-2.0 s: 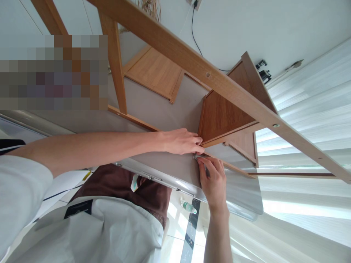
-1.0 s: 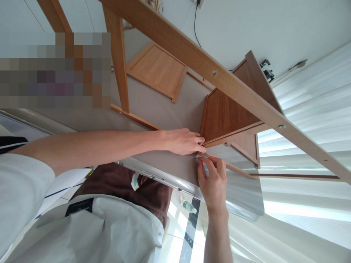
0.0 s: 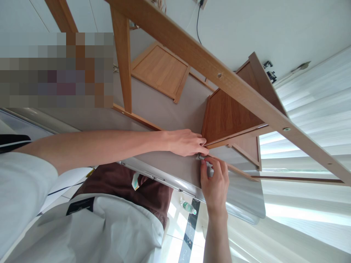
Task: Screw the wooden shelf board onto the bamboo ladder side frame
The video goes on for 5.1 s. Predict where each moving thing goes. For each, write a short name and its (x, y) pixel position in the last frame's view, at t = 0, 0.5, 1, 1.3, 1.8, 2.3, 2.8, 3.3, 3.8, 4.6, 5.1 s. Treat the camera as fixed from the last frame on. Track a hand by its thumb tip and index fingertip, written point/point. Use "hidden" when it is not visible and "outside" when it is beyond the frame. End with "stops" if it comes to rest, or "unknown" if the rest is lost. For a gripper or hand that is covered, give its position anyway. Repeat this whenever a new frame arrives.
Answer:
left hand: (198, 150)/(201, 154) (198, 150)/(205, 154) (198, 150)/(200, 154) (199, 151)/(200, 154) (199, 151)/(199, 155) (198, 151)/(199, 154) (198, 150)/(199, 155) (194, 148)/(191, 148) (197, 149)/(201, 139) stops
right hand: (205, 163)/(204, 160) (204, 163)/(202, 162) (204, 163)/(201, 162) (205, 166)/(200, 164) (205, 170)/(200, 168) (204, 166)/(201, 164) (205, 165)/(201, 163) stops

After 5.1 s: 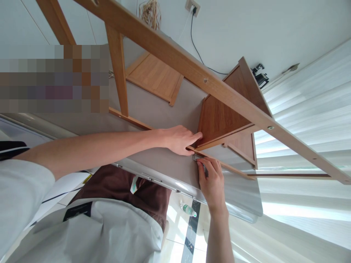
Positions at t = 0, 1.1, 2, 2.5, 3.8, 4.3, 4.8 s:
left hand: (194, 151)/(198, 139) (194, 152)/(199, 139) (194, 152)/(199, 139) (194, 152)/(200, 139) (192, 152)/(190, 151) (193, 149)/(193, 154) (195, 152)/(195, 154)

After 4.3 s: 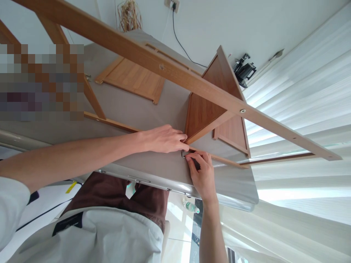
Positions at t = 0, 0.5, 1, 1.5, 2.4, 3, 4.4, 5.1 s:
right hand: (191, 158)/(187, 157) (193, 160)/(190, 160) (192, 160)/(187, 159) (193, 158)/(188, 157) (192, 158)/(187, 154) (192, 156)/(192, 152) (196, 160)/(191, 159) (195, 159)/(191, 154)

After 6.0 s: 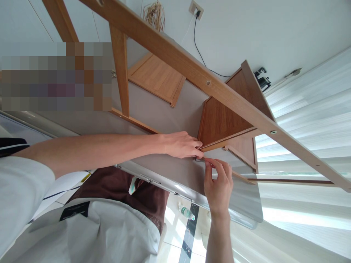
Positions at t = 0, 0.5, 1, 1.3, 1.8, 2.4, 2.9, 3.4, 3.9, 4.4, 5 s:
right hand: (210, 164)/(206, 161) (207, 167)/(206, 167) (205, 167)/(202, 164) (206, 168)/(202, 164) (207, 168)/(203, 164) (206, 167)/(203, 162) (206, 167)/(202, 161) (207, 167)/(201, 161) (207, 165)/(203, 158) (206, 166)/(204, 165) (206, 168)/(201, 165)

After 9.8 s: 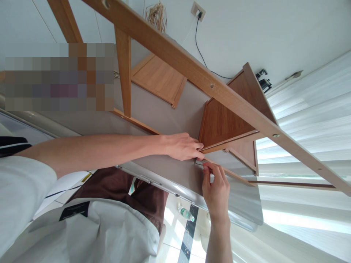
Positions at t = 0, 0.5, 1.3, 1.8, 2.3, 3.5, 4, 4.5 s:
left hand: (195, 154)/(197, 158) (195, 154)/(197, 158) (195, 154)/(197, 158) (195, 154)/(198, 158) (194, 154)/(198, 158) (194, 153)/(201, 158) (194, 156)/(192, 150) (193, 154)/(196, 146)

